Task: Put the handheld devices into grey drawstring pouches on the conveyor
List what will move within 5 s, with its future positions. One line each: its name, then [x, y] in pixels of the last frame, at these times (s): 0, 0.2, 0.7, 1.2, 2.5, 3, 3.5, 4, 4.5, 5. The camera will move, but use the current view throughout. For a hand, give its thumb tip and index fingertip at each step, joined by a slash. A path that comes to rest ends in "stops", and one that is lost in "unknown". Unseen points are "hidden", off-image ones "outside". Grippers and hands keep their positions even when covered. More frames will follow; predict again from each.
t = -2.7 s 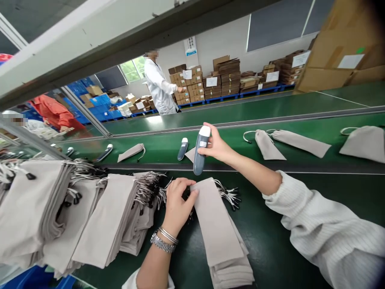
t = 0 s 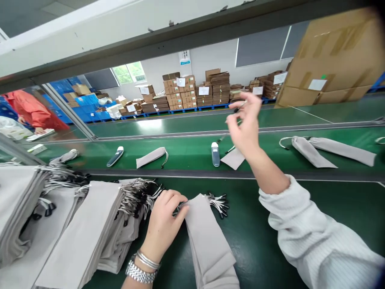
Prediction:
blue-grey handheld device with white cap: [215, 154] [215, 154] [198, 152] hidden hidden hidden hidden hidden hidden hidden
grey drawstring pouch: [208, 233] [208, 234] [204, 237] [184, 234] [208, 186] [271, 151] stops
left hand: [186, 206]/[189, 205] [186, 207]/[187, 210] [185, 207]/[182, 212] [173, 200]/[166, 205] [128, 195]/[143, 205] [131, 195]/[152, 193] [130, 194]/[152, 193] [180, 200]/[182, 199] [144, 191]/[163, 185] [134, 193]/[165, 178]
right hand: [231, 117]/[236, 100] [216, 145]/[220, 132] [193, 148]/[197, 140] [183, 198]/[172, 192] [214, 132]/[215, 130] [223, 129]/[225, 108] [211, 138]/[206, 133] [205, 133]/[192, 142] [214, 123]/[181, 133] [209, 127]/[176, 148]

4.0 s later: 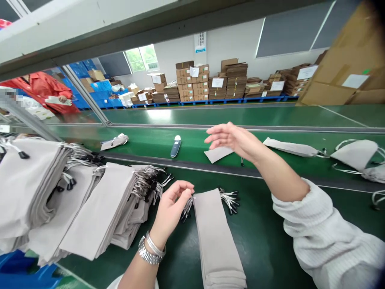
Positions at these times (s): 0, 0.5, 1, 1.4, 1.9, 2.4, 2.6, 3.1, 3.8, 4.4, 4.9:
blue-grey handheld device with white cap: [176, 146] [176, 146] [176, 146] [176, 146] [176, 146] [208, 149] [220, 157] [222, 169] hidden hidden hidden
grey drawstring pouch: [215, 231] [215, 231] [215, 231] [215, 231] [215, 231] [215, 229] [217, 228] [218, 232] [224, 214] [295, 150] [295, 150]
left hand: [191, 190]/[192, 189] [155, 176]/[175, 173] [146, 178]/[176, 166] [147, 177]/[176, 165] [200, 198]/[205, 193] [197, 195]/[203, 198] [198, 194]/[200, 201] [200, 199]/[196, 204] [171, 184]/[170, 181] [201, 199]/[204, 197] [201, 200]/[204, 199]
right hand: [225, 123]/[208, 132] [237, 112]/[197, 121] [230, 117]/[192, 136] [230, 117]/[192, 143] [207, 145]/[207, 146] [203, 149]/[207, 142] [209, 148]/[213, 142] [205, 167]/[205, 147] [240, 164]/[243, 176] [222, 150]/[215, 150] [213, 172]/[209, 173]

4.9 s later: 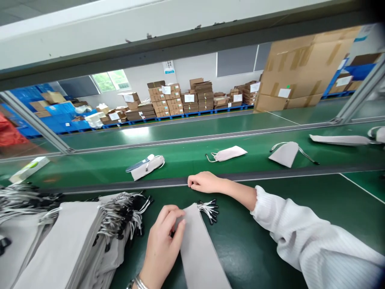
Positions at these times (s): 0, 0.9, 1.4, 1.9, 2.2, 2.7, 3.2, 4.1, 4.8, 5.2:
blue-grey handheld device with white cap: [140, 164] [140, 164] [140, 164] [140, 164] [162, 165] [159, 174] [167, 220] hidden hidden hidden
grey drawstring pouch: [200, 247] [200, 247] [200, 247] [200, 247] [192, 248] [196, 250] [191, 259] [235, 146] [253, 150] [253, 150]
left hand: [183, 221]/[187, 219] [184, 232]/[187, 219] [174, 221]/[180, 216] [174, 220]/[178, 228] [176, 224]/[177, 230] [179, 221]/[178, 226] [173, 218]/[170, 225] [178, 213]/[177, 218] [193, 227]/[193, 228] [191, 228]/[195, 231]
right hand: [194, 186]/[191, 188] [194, 192]/[194, 193] [193, 189]/[192, 190] [184, 157]/[182, 157] [177, 157]/[182, 158] [185, 151]/[186, 152] [180, 215]/[171, 211] [234, 121]/[228, 122] [192, 180]/[187, 181] [192, 188]/[187, 188]

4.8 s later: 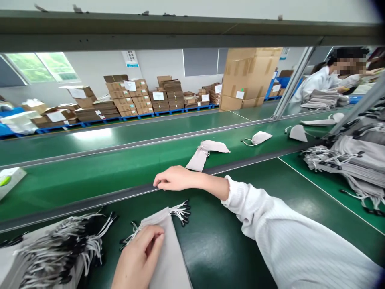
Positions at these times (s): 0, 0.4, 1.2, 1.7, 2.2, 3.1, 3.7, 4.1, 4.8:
stack of grey drawstring pouches: [168, 253] [168, 253] [168, 253] [168, 253] [168, 253] [159, 288] [161, 280] outside outside
bundle of grey drawstring pouches: hidden hidden hidden hidden hidden hidden hidden outside [143, 288]
left hand: [163, 238]/[164, 239] [163, 239]/[167, 241] [163, 250]/[166, 246] [165, 250]/[167, 245] [166, 250]/[167, 246] [53, 283]/[57, 270] unknown
right hand: [161, 186]/[156, 188] [163, 194]/[157, 195] [163, 198]/[159, 199] [163, 198]/[159, 199] [163, 199]/[159, 199] [161, 245]/[150, 226] [160, 232]/[151, 225] [163, 241]/[146, 225] [158, 246]/[130, 238]

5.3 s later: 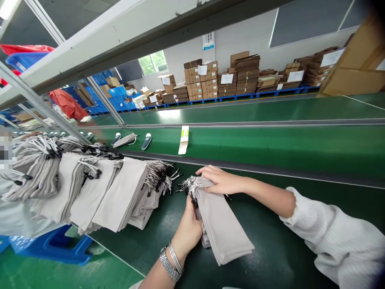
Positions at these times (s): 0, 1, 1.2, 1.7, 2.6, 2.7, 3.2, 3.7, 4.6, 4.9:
stack of grey drawstring pouches: [221, 222] [221, 220] [220, 219] [224, 219] [225, 214] [225, 213] [227, 215] [220, 208] [219, 208] [218, 217]
bundle of grey drawstring pouches: [203, 229] [206, 229] [205, 228] [208, 226] [226, 226] [226, 225] [226, 226] [220, 219] [220, 216] hidden
left hand: [217, 217]/[198, 185] [222, 223]/[200, 184] [219, 222]/[204, 186] unknown
right hand: [205, 189]/[199, 184] [211, 190]/[196, 182] [207, 190]/[195, 180] [208, 192]/[198, 183] [210, 189]/[204, 182] [210, 188]/[204, 181] [208, 187]/[204, 180] [208, 183]/[207, 178] [201, 176]/[201, 180] [209, 161]/[206, 167]

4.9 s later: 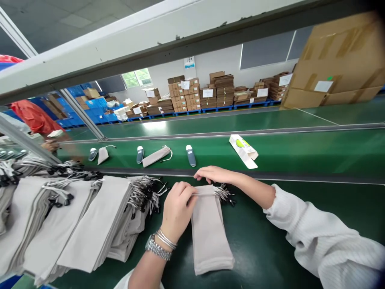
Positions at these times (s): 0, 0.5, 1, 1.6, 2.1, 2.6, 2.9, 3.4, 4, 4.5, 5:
blue-grey handheld device with white cap: [191, 156] [193, 155] [201, 161] hidden hidden hidden hidden hidden hidden hidden hidden
blue-grey handheld device with white cap: [140, 154] [140, 154] [140, 154] [140, 154] [140, 154] [140, 154] [140, 154] [140, 154] [183, 156] [192, 155] hidden
grey drawstring pouch: [210, 225] [206, 222] [208, 225] [204, 219] [216, 179] [245, 151] stops
grey drawstring pouch: hidden hidden hidden hidden [208, 226] [208, 226] [208, 226] [208, 226] [206, 227] [208, 231] [204, 232]
left hand: [193, 195]/[197, 195] [190, 194]/[196, 199] [193, 194]/[195, 201] [188, 181]/[182, 183] [168, 181]/[167, 176] [190, 196]/[194, 196] [189, 199]/[196, 198] [190, 198]/[195, 201] [190, 198]/[196, 204] [190, 197]/[190, 202] [186, 188]/[183, 193]
right hand: [197, 173]/[195, 179] [192, 159]/[196, 152] [203, 154]/[208, 138] [206, 184]/[203, 187] [241, 128]/[243, 135] [211, 155]/[206, 156] [209, 171]/[205, 173] [208, 173]/[205, 175] [188, 157]/[192, 152] [192, 152]/[198, 147] [195, 179]/[190, 183]

